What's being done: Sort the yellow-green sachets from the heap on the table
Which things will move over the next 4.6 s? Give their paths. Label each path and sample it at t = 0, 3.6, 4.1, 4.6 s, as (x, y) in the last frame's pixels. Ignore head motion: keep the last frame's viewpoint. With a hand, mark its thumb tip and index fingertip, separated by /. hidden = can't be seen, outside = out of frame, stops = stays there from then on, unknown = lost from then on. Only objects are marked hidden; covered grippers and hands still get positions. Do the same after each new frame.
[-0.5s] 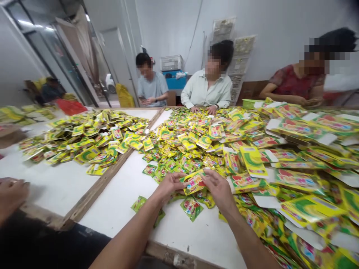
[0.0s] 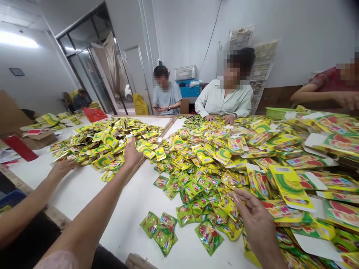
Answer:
yellow-green carton: hidden (172, 207) (172, 207) (173, 189)
left hand: (141, 152)/(134, 139) (135, 141)/(131, 141) (162, 185)/(158, 173) (173, 196)/(171, 179)

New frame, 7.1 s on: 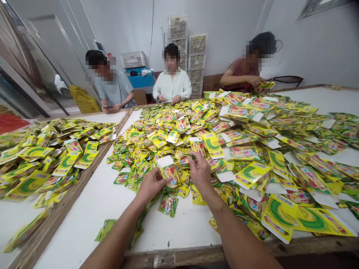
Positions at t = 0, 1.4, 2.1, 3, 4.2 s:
yellow-green carton: (169, 172) (165, 184) (162, 192) (156, 185) (162, 191)
small green sachet: (190, 158) (173, 173) (172, 176) hidden hidden
small yellow sachet: hidden hidden hidden (181, 172) (172, 175)
left hand: (171, 177)/(165, 175) (171, 189)/(171, 184) (169, 190)/(172, 182) (161, 177)/(162, 176) (168, 186)/(171, 181)
right hand: (192, 158)/(188, 155) (172, 172)/(172, 170) (172, 180)/(169, 172) (185, 177)/(180, 167) (171, 176)/(175, 176)

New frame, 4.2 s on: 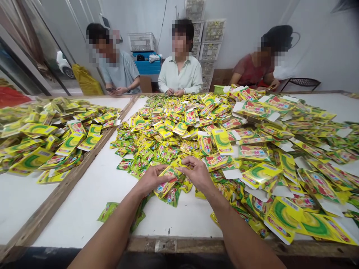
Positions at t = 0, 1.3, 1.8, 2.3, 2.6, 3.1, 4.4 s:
yellow-green carton: (216, 161) (216, 161) (216, 161) (216, 161) (216, 161) (216, 161) (195, 155)
small yellow sachet: hidden hidden (148, 144) (170, 161) (173, 170) (173, 172) hidden
left hand: (175, 177)/(177, 172) (70, 138)/(36, 127) (147, 148)/(148, 144) (176, 165)/(173, 167) (173, 163)/(169, 170) (173, 161)/(171, 170) (180, 167)/(185, 176)
right hand: (177, 167)/(180, 167) (180, 160)/(179, 160) (180, 160)/(179, 162) (177, 163)/(180, 161) (179, 160)/(184, 162) (176, 163)/(183, 168) (200, 154)/(202, 148)

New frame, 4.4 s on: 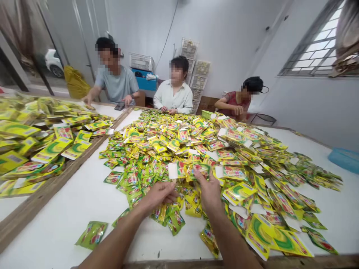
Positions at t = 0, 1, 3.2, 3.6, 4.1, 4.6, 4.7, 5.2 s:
yellow-green carton: (190, 171) (169, 185) hidden hidden hidden hidden hidden hidden
yellow-green carton: hidden hidden (174, 174) (154, 180) (159, 186) stops
small yellow sachet: hidden hidden hidden hidden (178, 168) (177, 176) (177, 172) (171, 177)
left hand: (176, 182)/(178, 192) (173, 188)/(167, 180) (170, 172)/(168, 173) (159, 173)/(154, 171) (162, 181)/(157, 176) (165, 183)/(160, 179) (165, 183)/(161, 178) (163, 181)/(160, 176)
right hand: (194, 171)/(195, 166) (178, 170)/(179, 169) (176, 174)/(172, 173) (180, 179)/(173, 175) (181, 173)/(177, 172) (181, 172)/(181, 170) (181, 171)/(183, 171) (176, 178)/(176, 174)

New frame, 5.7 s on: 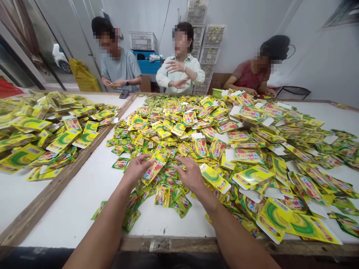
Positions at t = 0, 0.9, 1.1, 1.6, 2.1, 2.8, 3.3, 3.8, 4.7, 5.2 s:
yellow-green carton: (153, 170) (155, 171) (160, 177) (161, 180) (159, 180) (163, 185) (160, 180) (164, 183) (165, 179) hidden
small green sachet: hidden hidden (176, 162) (176, 165) (176, 164) (176, 171) (173, 162) (173, 167) hidden hidden
left hand: (158, 160)/(154, 157) (160, 162)/(157, 158) (166, 167)/(164, 163) (167, 169)/(168, 165) (167, 168)/(168, 164) (171, 176)/(172, 170) (168, 169)/(167, 162) (172, 173)/(172, 167) (175, 176)/(174, 174) (125, 148)/(108, 134)
right hand: (173, 165)/(173, 159) (181, 166)/(177, 166) (177, 157)/(180, 158) (175, 164)/(177, 166) (173, 165)/(173, 164) (175, 173)/(172, 169) (171, 167)/(171, 161) (173, 168)/(173, 163) (170, 169)/(169, 167) (205, 179)/(206, 170)

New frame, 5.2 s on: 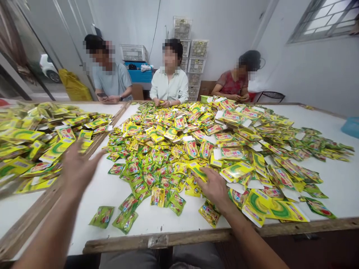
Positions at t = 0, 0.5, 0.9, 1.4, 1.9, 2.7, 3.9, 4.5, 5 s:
yellow-green carton: (199, 173) (158, 173) (161, 173) (162, 179) (156, 177) (158, 177) (164, 176) (154, 173) hidden
yellow-green carton: (191, 147) (191, 147) (191, 147) (191, 147) (191, 147) (191, 147) (191, 147) (191, 147) (184, 146)
small yellow sachet: hidden hidden (180, 163) (175, 172) (169, 170) hidden hidden hidden hidden
left hand: (122, 152)/(105, 140) (161, 171)/(160, 168) (165, 171)/(162, 171) (167, 176)/(166, 175) (161, 172)/(160, 169) (163, 171)/(161, 167) (169, 172)/(168, 166) (157, 172)/(153, 166) (136, 153)/(133, 153)
right hand: (197, 177)/(197, 169) (184, 175)/(174, 164) (178, 161)/(177, 159) (171, 175)/(172, 167) (174, 162)/(174, 157) (176, 161)/(180, 164) (172, 167)/(175, 165) (179, 160)/(181, 157) (179, 154)/(187, 143)

